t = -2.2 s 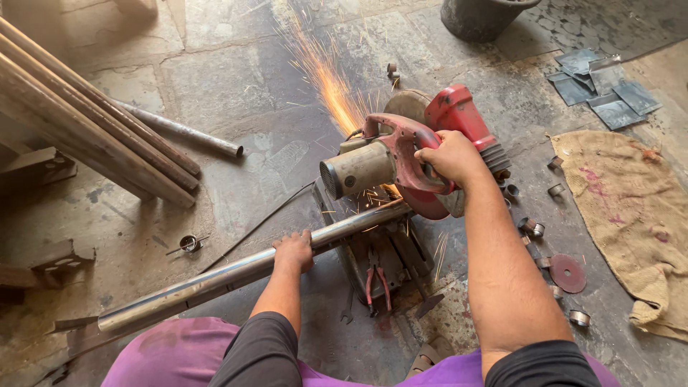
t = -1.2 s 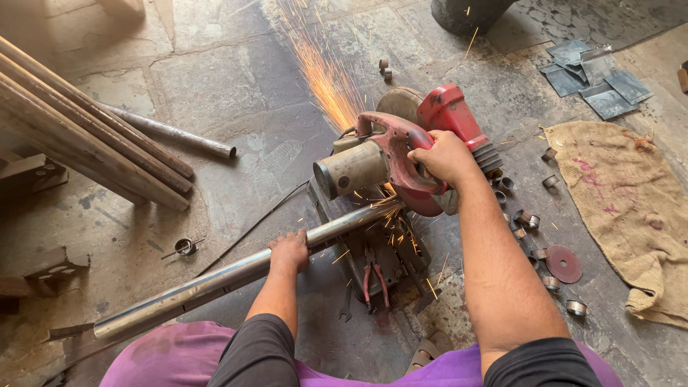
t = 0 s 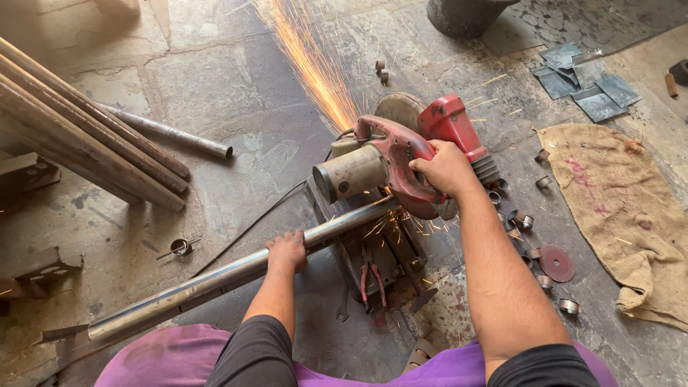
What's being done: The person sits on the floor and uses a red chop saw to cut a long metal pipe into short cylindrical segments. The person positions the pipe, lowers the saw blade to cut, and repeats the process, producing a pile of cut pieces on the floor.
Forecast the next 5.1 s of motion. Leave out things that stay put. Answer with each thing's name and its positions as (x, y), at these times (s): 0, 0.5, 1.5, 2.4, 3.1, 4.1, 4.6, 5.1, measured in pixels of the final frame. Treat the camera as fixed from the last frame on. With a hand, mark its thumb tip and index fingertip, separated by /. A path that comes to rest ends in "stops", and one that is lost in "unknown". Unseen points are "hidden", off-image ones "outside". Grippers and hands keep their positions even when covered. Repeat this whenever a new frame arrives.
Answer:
red chop saw: (405, 160) (406, 164) (408, 169) stops
right hand: (412, 165)/(420, 163) (414, 170)/(419, 166) (416, 179)/(420, 169) (417, 186)/(420, 174) (416, 190)/(420, 178) (419, 193)/(422, 181) (420, 195)/(423, 182) (418, 183)/(421, 172)

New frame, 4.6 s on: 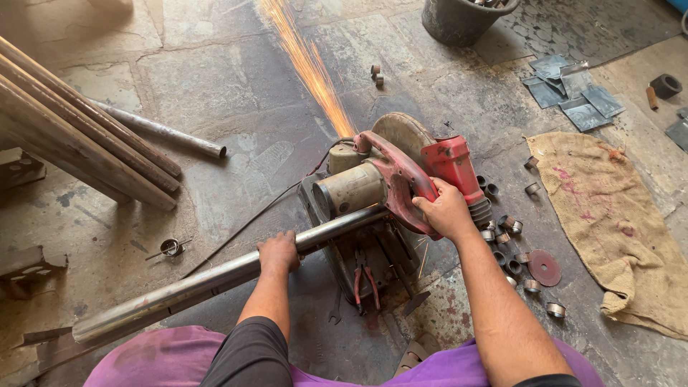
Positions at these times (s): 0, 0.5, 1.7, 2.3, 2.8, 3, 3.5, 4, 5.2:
long shiny metal pipe: (235, 269) (238, 268) (254, 254) (248, 261) (250, 262) (264, 249) (278, 248) (231, 266) (225, 263)
red chop saw: (404, 182) (403, 176) (397, 138) stops
left hand: (301, 257)/(291, 239) (300, 257)/(290, 238) (297, 260)/(315, 243) (299, 257)/(311, 234) (299, 257)/(312, 236) (306, 251)/(319, 229) (316, 250)/(329, 228) (289, 254)/(298, 229) (297, 259)/(310, 241)
right hand: (415, 200)/(419, 188) (413, 188)/(417, 178) (399, 128)/(402, 125) (398, 129)/(401, 126) (397, 130)/(400, 126) (397, 130)/(401, 127) (397, 130)/(400, 129) (399, 132)/(402, 130) (401, 135)/(401, 131)

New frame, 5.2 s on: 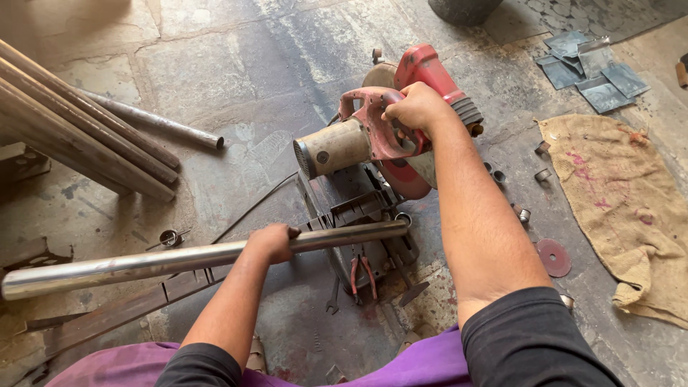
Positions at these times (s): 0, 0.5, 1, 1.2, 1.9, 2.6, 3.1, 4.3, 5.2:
long shiny metal pipe: (211, 255) (211, 255) (243, 254) (233, 264) (229, 264) (202, 258) (246, 263) (237, 255) (237, 254)
short metal pipe ring: (403, 221) (401, 223) (398, 221) hidden hidden (404, 223) (436, 225) hidden hidden
left hand: (286, 252)/(301, 233) (284, 253)/(301, 237) (301, 254)/(321, 232) (306, 259)/(320, 236) (326, 254)/(334, 239) (286, 253)/(298, 236) (308, 255)/(325, 230) (286, 249)/(274, 232) (291, 245)/(280, 231)
right hand: (387, 118)/(388, 115) (387, 119)/(389, 117) (386, 119)/(389, 117) (385, 119)/(388, 115) (386, 119)/(389, 116) (386, 120)/(389, 117) (386, 121)/(388, 119) (386, 122)/(387, 120) (391, 129)/(393, 131)

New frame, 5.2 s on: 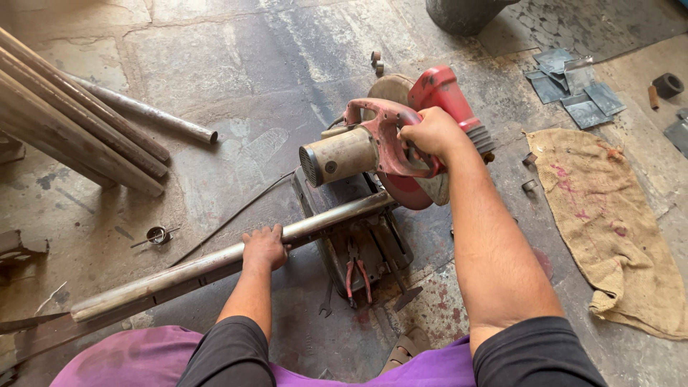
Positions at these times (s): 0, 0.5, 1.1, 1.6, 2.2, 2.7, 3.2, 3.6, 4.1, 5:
red chop saw: (394, 141) (395, 147) (395, 147) (394, 149) (394, 149) (395, 151) (396, 152) (396, 153) (396, 156) (397, 161)
right hand: (402, 137)/(403, 139) (403, 143)/(402, 146) (402, 144)/(403, 145) (400, 145)/(402, 145) (402, 148)/(405, 148) (401, 149)/(406, 148) (402, 151)/(405, 148) (402, 153)/(405, 151) (402, 157)/(407, 155) (404, 166)/(410, 163)

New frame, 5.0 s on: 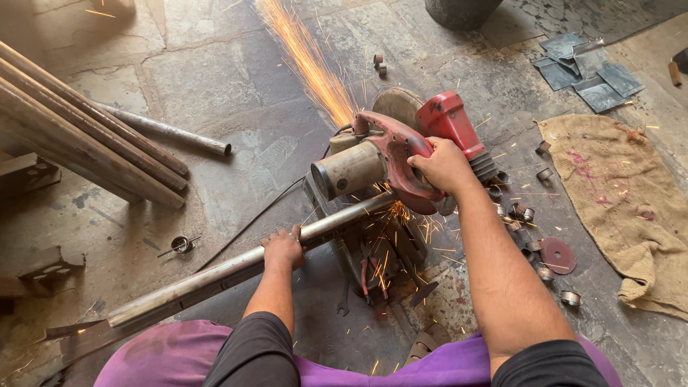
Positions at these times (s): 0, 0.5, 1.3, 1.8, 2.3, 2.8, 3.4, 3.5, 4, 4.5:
long shiny metal pipe: (254, 257) (253, 257) (252, 259) (249, 259) (250, 260) (249, 261) (251, 259) (254, 259) (261, 251) (272, 244)
red chop saw: (404, 157) (405, 161) (406, 167) (407, 169) (406, 171) (408, 172) (407, 164) (403, 148) (395, 116) (392, 117)
left hand: (304, 248)/(295, 230) (305, 248)/(296, 230) (301, 249)/(295, 230) (304, 249)/(294, 230) (301, 249)/(294, 230) (305, 252)/(295, 231) (303, 251)/(294, 230) (298, 250)/(293, 229) (287, 247)/(292, 226) (301, 246)/(308, 223)
right hand: (411, 162)/(417, 158) (411, 167)/(417, 162) (413, 175)/(418, 164) (415, 180)/(418, 168) (414, 183)/(418, 171) (416, 184)/(419, 172) (414, 173)/(417, 163) (410, 151)/(412, 144) (396, 98)/(400, 100) (396, 99)/(400, 99)

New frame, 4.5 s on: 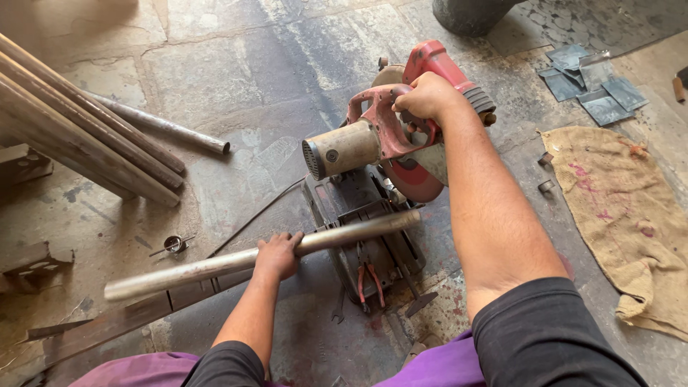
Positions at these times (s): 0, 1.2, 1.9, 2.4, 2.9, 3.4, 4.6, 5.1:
red chop saw: (393, 127) (395, 131) (402, 149) (402, 151) (402, 151) (402, 153) (403, 159) (403, 161)
left hand: (292, 258)/(300, 233) (298, 255)/(286, 239) stops
right hand: (398, 108)/(402, 108) (400, 116)/(403, 120) (409, 145)/(409, 149) (407, 148)/(408, 150) (408, 148)/(409, 149) (408, 149)/(411, 150) (409, 159)/(414, 158) (410, 165)/(416, 163)

